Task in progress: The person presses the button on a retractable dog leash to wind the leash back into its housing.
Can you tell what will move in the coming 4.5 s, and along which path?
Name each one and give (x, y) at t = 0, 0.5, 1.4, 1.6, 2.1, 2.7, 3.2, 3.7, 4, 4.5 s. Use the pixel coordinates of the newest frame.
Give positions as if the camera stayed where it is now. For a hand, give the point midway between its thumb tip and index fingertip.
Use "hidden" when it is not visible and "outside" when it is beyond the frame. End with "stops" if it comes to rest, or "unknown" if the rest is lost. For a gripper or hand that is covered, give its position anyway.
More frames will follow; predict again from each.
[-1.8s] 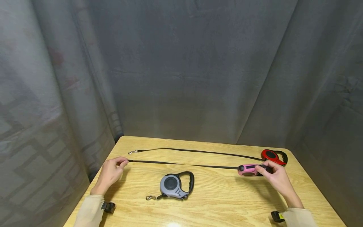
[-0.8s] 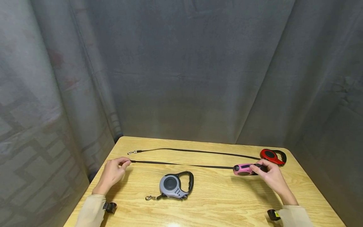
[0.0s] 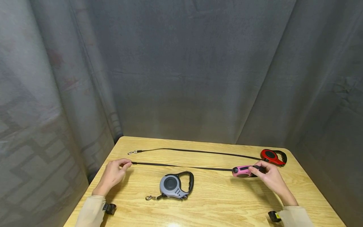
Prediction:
pink retractable dog leash: (246, 172) (245, 171) (242, 172) (242, 171) (240, 172) (238, 173) (237, 173) (235, 172) stops
left hand: (132, 164) (133, 165) (135, 165) (136, 165) (137, 165) (138, 166) stops
right hand: (256, 172) (255, 171) (252, 171) (252, 171) (250, 172) (248, 173) (247, 173) (244, 172) stops

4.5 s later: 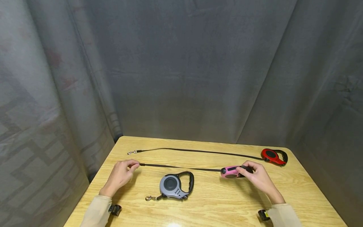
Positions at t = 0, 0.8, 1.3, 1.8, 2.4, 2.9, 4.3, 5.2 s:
pink retractable dog leash: (234, 172) (232, 172) (230, 172) (228, 172) (227, 171) (225, 171) (219, 172) (218, 172)
left hand: (140, 166) (140, 167) (141, 167) (142, 167) (143, 167) (144, 167) (148, 169) (152, 170)
right hand: (243, 172) (241, 173) (239, 173) (237, 173) (235, 172) (233, 172) (227, 173) (226, 173)

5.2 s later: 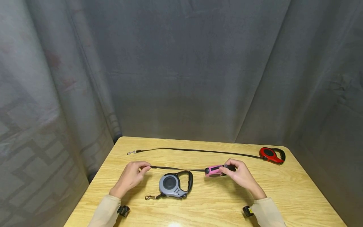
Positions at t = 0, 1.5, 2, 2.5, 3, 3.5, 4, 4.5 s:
pink retractable dog leash: (217, 171) (212, 172) (211, 172) (210, 172) (209, 172) (208, 172) (207, 172) (205, 172)
left hand: (151, 169) (156, 172) (157, 172) (158, 172) (160, 172) (160, 173) stops
right hand: (225, 172) (220, 173) (219, 173) (218, 173) (217, 173) (216, 173) (214, 174) (212, 173)

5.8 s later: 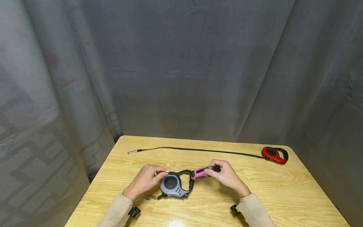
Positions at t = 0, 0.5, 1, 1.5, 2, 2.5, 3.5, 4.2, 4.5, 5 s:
left hand: (169, 175) (169, 174) (171, 177) (172, 178) (171, 179) (173, 179) (180, 177) (194, 171) (199, 172) (198, 171)
right hand: (209, 174) (208, 174) (208, 174) (207, 174) (206, 174) (205, 174) (209, 172) (212, 172) (215, 173) (214, 166)

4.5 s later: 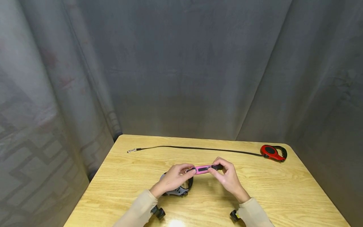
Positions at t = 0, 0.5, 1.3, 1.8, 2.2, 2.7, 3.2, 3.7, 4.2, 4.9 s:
pink retractable dog leash: (204, 169) (204, 167) (211, 167) (215, 175) (217, 178) stops
left hand: (197, 170) (197, 169) (206, 172) (212, 181) (213, 185) (214, 186) (207, 175) (200, 173) (185, 169) (170, 165)
right hand: (213, 172) (213, 164) (223, 166) (227, 178) (227, 181) (227, 183) (233, 179) (243, 171) (256, 164) (266, 161)

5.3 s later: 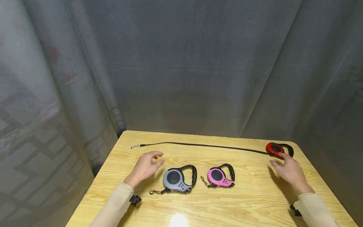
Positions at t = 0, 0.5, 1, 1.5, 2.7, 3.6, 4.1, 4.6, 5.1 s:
red retractable dog leash: (279, 149) (279, 149) (279, 149) (279, 149) (281, 151) (282, 150) (283, 153) (286, 155) (288, 155)
left hand: (165, 159) (155, 155) (146, 150) (140, 148) (139, 152) (137, 152) (134, 148) stops
right hand: (279, 157) (289, 157) (296, 159) (295, 160) (285, 162) (287, 157) (288, 159) (292, 159) (296, 159)

